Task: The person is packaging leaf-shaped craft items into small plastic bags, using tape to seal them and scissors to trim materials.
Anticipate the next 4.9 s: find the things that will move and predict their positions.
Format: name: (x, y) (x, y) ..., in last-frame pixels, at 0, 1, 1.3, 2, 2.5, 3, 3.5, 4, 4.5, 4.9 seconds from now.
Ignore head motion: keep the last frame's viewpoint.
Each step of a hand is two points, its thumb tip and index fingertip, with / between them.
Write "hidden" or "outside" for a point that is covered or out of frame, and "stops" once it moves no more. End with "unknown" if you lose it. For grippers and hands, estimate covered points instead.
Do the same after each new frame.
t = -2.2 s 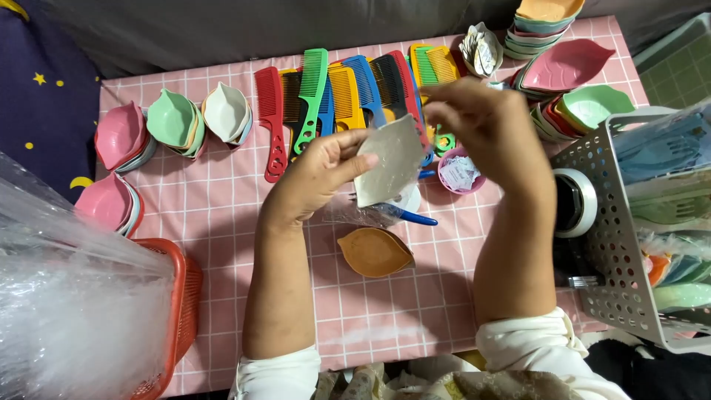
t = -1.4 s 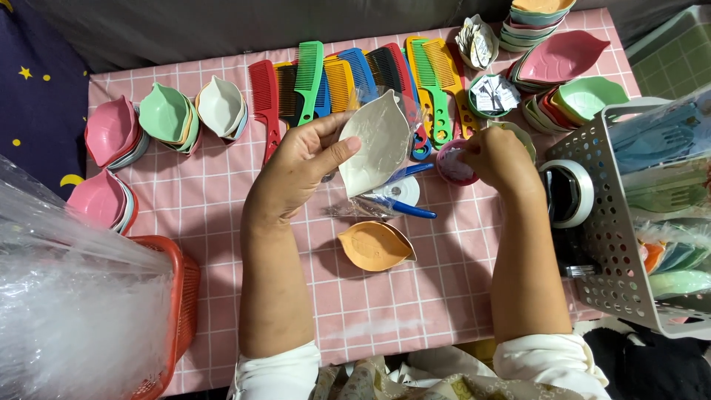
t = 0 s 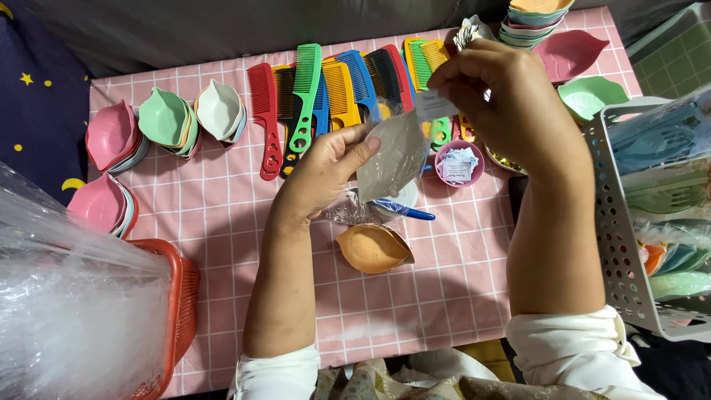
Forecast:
white leaf-shaped dish in clear plastic bag: (393, 157) (393, 161) (392, 170) (392, 157) (380, 140) (379, 146) (385, 156) (395, 164) (393, 174) (396, 176)
small white paper label: (435, 104) (427, 120) (404, 132) (397, 149) (391, 160) (388, 162) (389, 170) (400, 177) (395, 189) (403, 188)
left hand: (377, 141)/(395, 129) (368, 124)/(393, 103) (366, 120)/(393, 103) (364, 116)/(390, 91) (316, 101)/(346, 68) (337, 104)/(356, 82) (358, 115)/(357, 109) (356, 120)/(360, 117) (359, 119)/(366, 115) (355, 121)/(357, 120)
right hand: (457, 85)/(433, 88) (437, 106)/(432, 108) (413, 103)/(407, 118) (405, 100)/(401, 105) (420, 101)/(414, 86) (425, 94)/(422, 79) (424, 88)/(416, 81) (405, 109)/(408, 87) (391, 125)/(400, 111) (389, 134)/(404, 128)

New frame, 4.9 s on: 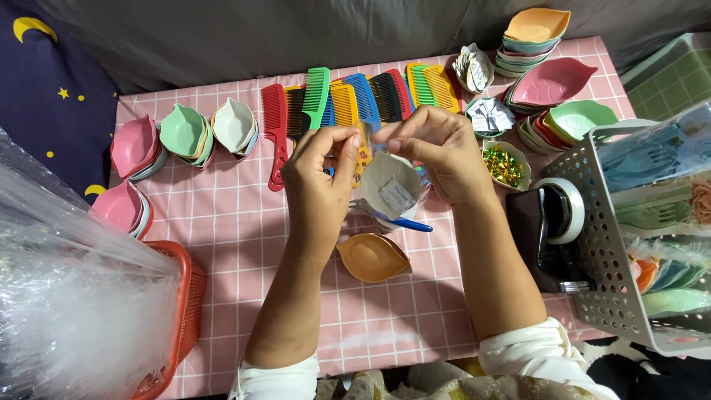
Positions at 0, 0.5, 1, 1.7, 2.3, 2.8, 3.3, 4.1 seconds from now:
white leaf-shaped dish in clear plastic bag: (390, 186) (377, 186) (374, 193) (378, 188) (385, 189) (380, 181) (376, 187) (381, 195)
small white paper label: (397, 197) (375, 197) (365, 206) (371, 201) (386, 204) (383, 190) (375, 197) (369, 206)
left hand: (353, 135)/(355, 134) (353, 141)/(351, 140) (360, 148)/(362, 144) (362, 150)/(365, 148) (358, 145)/(353, 133) (348, 142)/(347, 138) (345, 141)/(347, 140) (364, 161)/(368, 154)
right hand: (385, 147)/(398, 142) (371, 149)/(373, 130) (375, 148)/(370, 135) (378, 158)/(378, 136) (381, 144)/(387, 136) (373, 146)/(381, 137) (368, 150)/(370, 133) (401, 143)/(391, 145)

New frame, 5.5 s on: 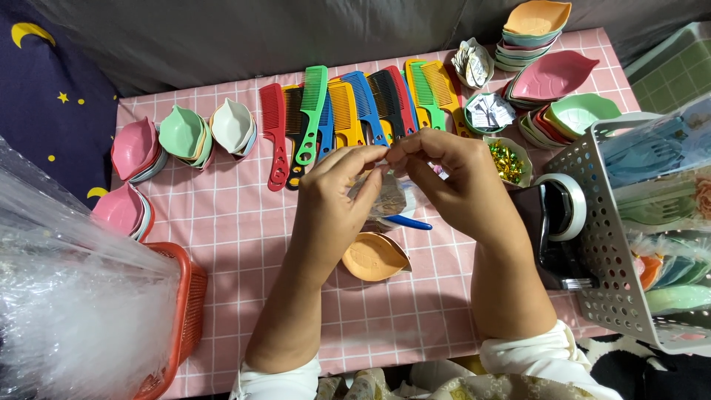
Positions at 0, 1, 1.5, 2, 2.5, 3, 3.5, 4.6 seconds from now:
white leaf-shaped dish in clear plastic bag: (388, 196) (394, 190) (380, 179) (371, 175) (373, 180) (369, 182) (369, 188) (363, 193)
left hand: (380, 168)/(389, 155) (377, 161)/(379, 155) (352, 141)/(354, 134) (341, 136)/(343, 134) (356, 149)/(356, 136) (348, 146)/(348, 144) (352, 148)/(356, 142) (348, 153)/(348, 153)
right hand: (405, 161)/(389, 162) (398, 157)/(401, 117) (364, 158)/(363, 140) (351, 151)/(348, 140) (361, 141)/(351, 135) (356, 144)/(358, 131) (363, 144)/(356, 138) (366, 154)/(359, 150)

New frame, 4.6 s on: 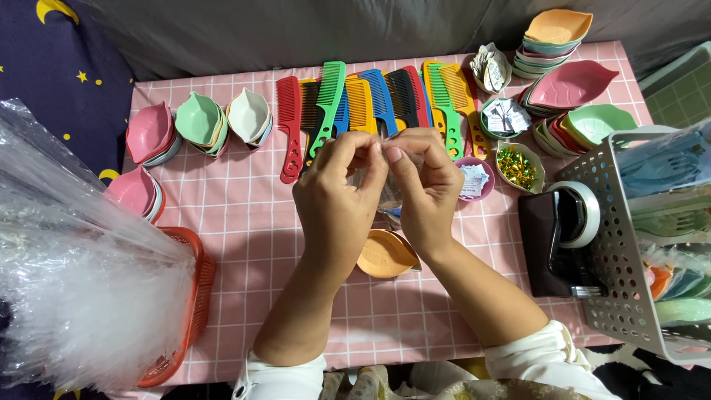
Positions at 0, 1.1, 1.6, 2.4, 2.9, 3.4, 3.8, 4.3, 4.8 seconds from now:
white leaf-shaped dish in clear plastic bag: (387, 187) (389, 181) (390, 184) (391, 183) (392, 185) (376, 181) (391, 176) (381, 202) (386, 203)
left hand: (375, 146)/(375, 146) (372, 145)/(372, 141) (380, 147)/(380, 142) (385, 149)/(382, 146) (387, 149)/(389, 144) (362, 140)/(365, 140) (368, 141)/(377, 144) (403, 167)/(415, 135) (407, 168)/(425, 162)
right hand: (393, 148)/(385, 144) (391, 149)/(390, 132) (396, 148)/(385, 144) (400, 149)/(393, 146) (399, 148)/(391, 146) (385, 153)/(382, 146) (368, 159)/(385, 150) (401, 157)/(405, 149) (408, 152)/(413, 146)

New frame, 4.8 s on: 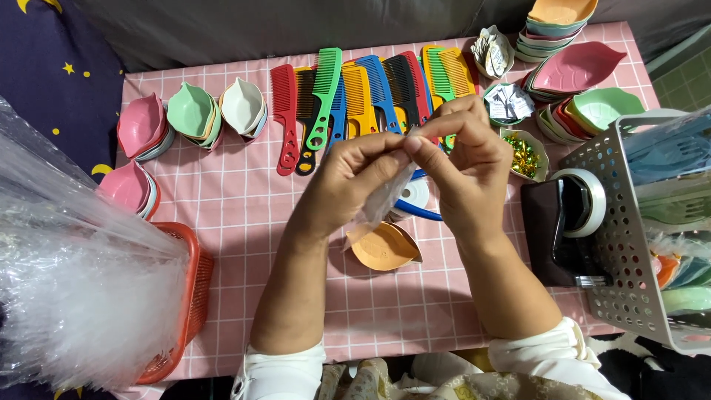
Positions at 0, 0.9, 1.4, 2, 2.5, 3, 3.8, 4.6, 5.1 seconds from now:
white leaf-shaped dish in clear plastic bag: (384, 194) (359, 160) (345, 132) (348, 150) (341, 148) (338, 149) (310, 231) (328, 230) (335, 235)
small white paper label: hidden (376, 190) (333, 128) (348, 157) (339, 162) (338, 161) (305, 236) (330, 240) (335, 244)
blue-handled cutters: (405, 206) (405, 206) (405, 206) (405, 206) (405, 206) (405, 206) (405, 206) (394, 200) (435, 250)
left hand: (406, 157)/(425, 150) (321, 102)/(342, 100) (293, 98)/(304, 85) (296, 105)/(320, 108) (293, 111)/(305, 106) (287, 110)/(303, 107) (311, 181)/(323, 191) (315, 172)/(330, 183) (330, 181)/(341, 192)
right hand: (407, 140)/(413, 134) (357, 165)/(361, 168) (374, 142)/(388, 108) (348, 198)/(374, 111) (353, 181)/(329, 126) (353, 193)/(331, 123) (409, 255)/(418, 239) (421, 226)/(412, 163) (451, 271)/(444, 261)

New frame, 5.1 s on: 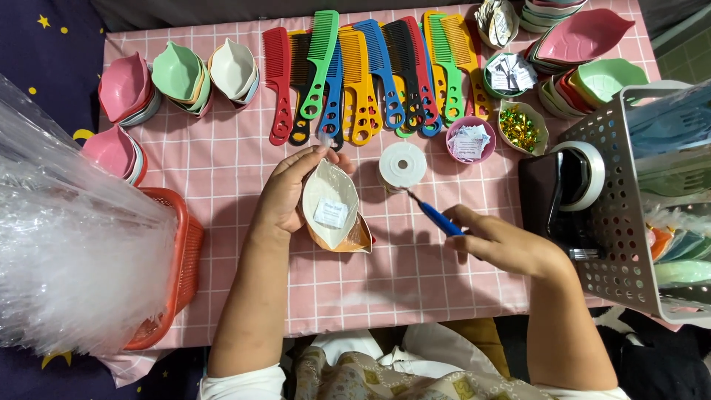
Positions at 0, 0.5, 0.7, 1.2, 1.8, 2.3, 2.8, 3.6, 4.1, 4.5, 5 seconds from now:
white leaf-shaped dish in clear plastic bag: (330, 203) (332, 198) (333, 191) (355, 208) (324, 193) (306, 183) (312, 189) (314, 189) (316, 184) hidden hidden
small white paper label: (330, 213) (329, 209) (326, 201) (347, 217) (315, 201) (296, 190) hidden hidden hidden hidden hidden
blue-handled cutters: (434, 214) (398, 201) (397, 210) (439, 206) (384, 196) (382, 195) (379, 191) (381, 194) (377, 191) (380, 195) (382, 196)
gold twist tie: hidden hidden hidden hidden (369, 158) (355, 164) (363, 157) stops
left hand: (326, 147)/(337, 159) (349, 151)/(353, 157) (354, 146)/(357, 150) (380, 169)/(384, 172) (356, 159)/(359, 166) (334, 143)/(336, 149) (352, 162)/(353, 167) (348, 162)/(353, 171) (349, 158)/(347, 174) stops
right hand: (447, 242)/(440, 233) (405, 218)/(404, 219) (408, 234)/(407, 228) (443, 229)/(428, 228) (388, 205)/(383, 217) (378, 208)/(379, 214) (372, 206)/(376, 210) (378, 205)/(378, 228) (379, 205)/(363, 214) (378, 212)/(376, 219) (379, 210)/(375, 230)

